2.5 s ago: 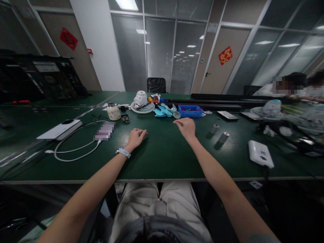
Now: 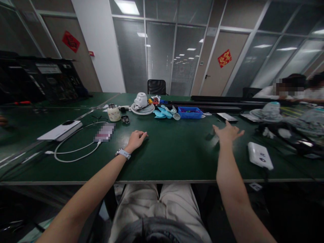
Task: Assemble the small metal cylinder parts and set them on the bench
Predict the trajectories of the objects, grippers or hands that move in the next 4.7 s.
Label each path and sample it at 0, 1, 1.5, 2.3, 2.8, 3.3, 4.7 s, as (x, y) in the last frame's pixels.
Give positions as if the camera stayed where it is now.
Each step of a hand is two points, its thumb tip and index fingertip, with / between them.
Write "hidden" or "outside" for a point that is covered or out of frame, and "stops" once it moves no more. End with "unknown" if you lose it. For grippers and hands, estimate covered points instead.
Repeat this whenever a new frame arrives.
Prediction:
short metal cylinder: hidden (181, 129) (163, 134) (162, 137) (179, 131) (211, 130) hidden
left hand: (147, 133)/(148, 137) (150, 133)/(150, 133) (159, 135)/(160, 132) (154, 140)/(152, 134) (151, 134)/(149, 133) (149, 133)/(148, 133) (147, 132)/(147, 134)
right hand: (215, 126)/(227, 123) (182, 126)/(186, 119) (159, 140)/(160, 129) (159, 143)/(162, 132) (176, 134)/(179, 131) (205, 133)/(216, 128) (214, 127)/(214, 128)

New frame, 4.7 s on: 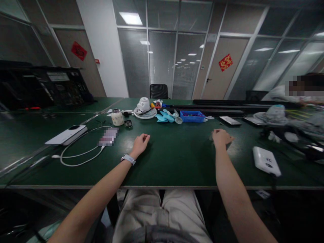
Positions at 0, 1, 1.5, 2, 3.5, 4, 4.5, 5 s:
tall metal cylinder: hidden (220, 145) (197, 143) (161, 143) (223, 142) stops
left hand: (150, 136)/(149, 138) (150, 136)/(149, 138) (150, 136)/(149, 138) (160, 140)/(160, 139) (152, 139)/(152, 143) (143, 136)/(143, 143) stops
right hand: (216, 131)/(217, 132) (219, 143)/(225, 140) (194, 145)/(197, 140) (154, 149)/(157, 142) (218, 144)/(220, 143) (208, 123)/(211, 114) (151, 144)/(153, 143) (228, 130)/(229, 131)

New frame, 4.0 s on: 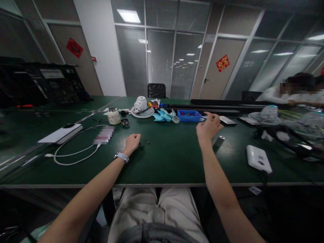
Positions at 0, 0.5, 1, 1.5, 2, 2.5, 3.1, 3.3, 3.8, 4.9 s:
short metal cylinder: (209, 135) (209, 135) (209, 135) (209, 135) (209, 135) (209, 134) (161, 139) (161, 140) (159, 139) hidden
left hand: (140, 135)/(140, 142) (139, 136)/(139, 143) (141, 136)/(141, 143) (142, 136)/(141, 143) (142, 136)/(142, 143) (143, 136)/(142, 143) (157, 139)/(158, 136) (157, 138)/(157, 135) (152, 136)/(148, 133) (147, 135)/(147, 142)
right hand: (204, 123)/(206, 114) (148, 143)/(149, 142) (223, 130)/(224, 130) (223, 137)/(225, 137) (221, 131)/(228, 130) (207, 134)/(211, 134) (157, 142)/(158, 136) (155, 144)/(156, 139) (157, 143)/(159, 139) (205, 135)/(211, 129)

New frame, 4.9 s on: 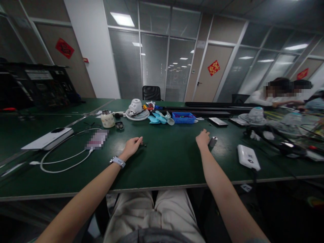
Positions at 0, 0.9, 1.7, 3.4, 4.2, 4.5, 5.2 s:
tall metal cylinder: (213, 142) (213, 142) hidden (202, 141) (156, 145) (154, 143) (182, 141)
left hand: (143, 137)/(142, 145) (137, 140)/(139, 144) (140, 138)/(140, 145) (141, 139)/(140, 146) (155, 140)/(155, 140) (149, 141)/(150, 141) (145, 141)/(146, 143)
right hand: (199, 136)/(204, 130) (144, 148)/(145, 144) (207, 130)/(208, 131) (198, 144)/(202, 140) (151, 148)/(151, 146) (152, 147)/(152, 144) (180, 147)/(179, 143)

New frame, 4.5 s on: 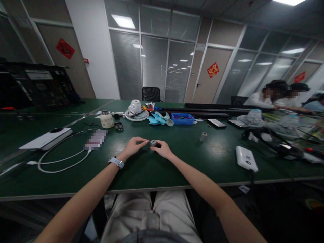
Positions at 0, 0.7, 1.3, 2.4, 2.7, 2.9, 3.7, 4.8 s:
short metal cylinder: (204, 136) (204, 136) (204, 136) (204, 136) (204, 136) (204, 136) (204, 136) (196, 136)
tall metal cylinder: (153, 144) (181, 142) hidden (214, 144) stops
left hand: (148, 142)/(149, 142) (144, 142)/(145, 143) (140, 140)/(138, 147) stops
right hand: (151, 148)/(151, 145) (179, 148)/(178, 144) (213, 134)/(228, 127) (149, 145)/(149, 144) (207, 128)/(207, 128) (217, 138)/(218, 138) (217, 139)/(218, 139) (193, 135)/(200, 136)

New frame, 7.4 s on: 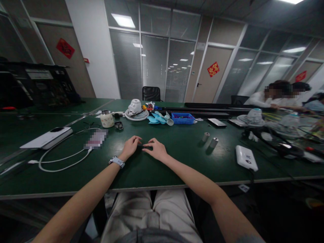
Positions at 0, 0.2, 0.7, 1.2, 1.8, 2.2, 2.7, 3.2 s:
tall metal cylinder: (214, 143) (214, 143) (214, 143) (213, 143) (213, 143) (196, 141) (154, 146) (158, 144)
tiny dark metal insert: (143, 147) (145, 148) (198, 123) hidden hidden hidden hidden hidden
left hand: (138, 139)/(141, 140) (139, 139)/(142, 140) (139, 139)/(142, 140) (140, 139)/(142, 141) (139, 140)/(142, 140) (142, 141)/(143, 140) (153, 143)/(153, 141) (146, 143)/(146, 144)
right hand: (143, 150)/(144, 146) (146, 148)/(145, 147) (199, 127)/(198, 124) (209, 132)/(209, 129) (209, 140)/(216, 136) (192, 143)/(193, 139) (148, 152)/(150, 144) (154, 149)/(154, 142)

